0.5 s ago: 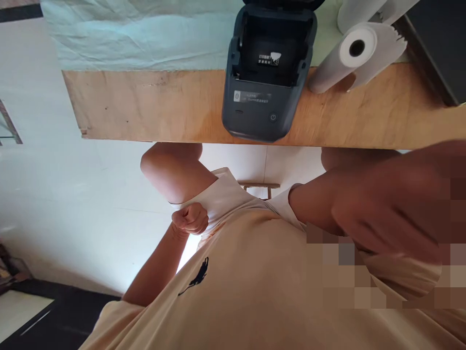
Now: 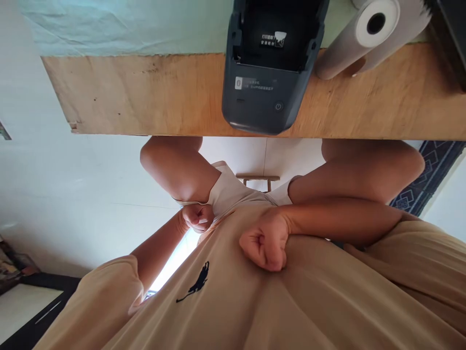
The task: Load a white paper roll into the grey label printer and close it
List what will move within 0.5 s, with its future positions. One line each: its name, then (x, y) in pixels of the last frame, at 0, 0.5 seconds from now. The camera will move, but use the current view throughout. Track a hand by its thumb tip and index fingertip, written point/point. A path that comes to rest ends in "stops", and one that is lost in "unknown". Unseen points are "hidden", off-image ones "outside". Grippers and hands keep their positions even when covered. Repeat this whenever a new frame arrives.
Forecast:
left hand: (192, 223)/(207, 227) (218, 225)/(228, 234)
right hand: (257, 263)/(267, 282) (223, 251)/(231, 272)

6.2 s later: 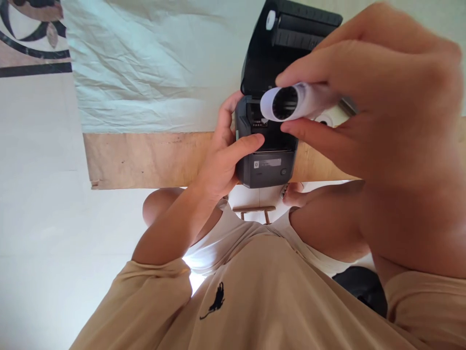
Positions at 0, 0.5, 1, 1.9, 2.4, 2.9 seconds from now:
grey label printer: (267, 138) (267, 139) (267, 139) (268, 138) (274, 140) (281, 141)
white paper roll with wide black core: (295, 101) (280, 122) (280, 114) (274, 140) (276, 144) (285, 164)
left hand: (262, 138)/(250, 100) (268, 143)/(253, 99) (261, 151)/(248, 99) (255, 136)/(255, 98) (270, 169)/(259, 94) (272, 154)/(260, 94)
right hand: (296, 119)/(280, 90) (299, 131)/(284, 117) (293, 126)/(295, 110) (292, 154)/(288, 148) unknown

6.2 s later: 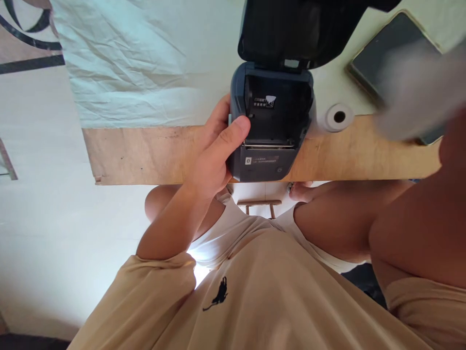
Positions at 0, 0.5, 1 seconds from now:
white paper roll with wide black core: hidden (373, 58) (355, 63)

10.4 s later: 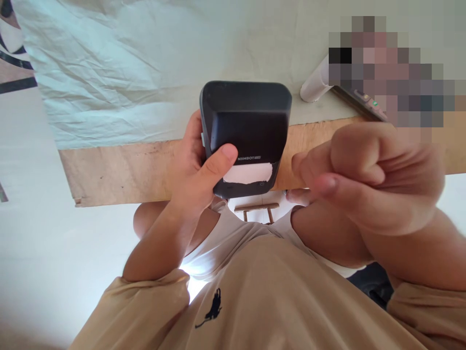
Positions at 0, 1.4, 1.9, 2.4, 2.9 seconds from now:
grey label printer: (244, 136) (244, 137) (254, 147) (229, 128) (234, 129)
white paper roll with narrow core: (248, 173) (250, 142) (255, 157) (314, 116) (304, 119)
left hand: (233, 150)/(225, 109) (205, 130)/(232, 107) (215, 144)/(242, 132) (189, 117)/(218, 116) (187, 117)/(220, 113)

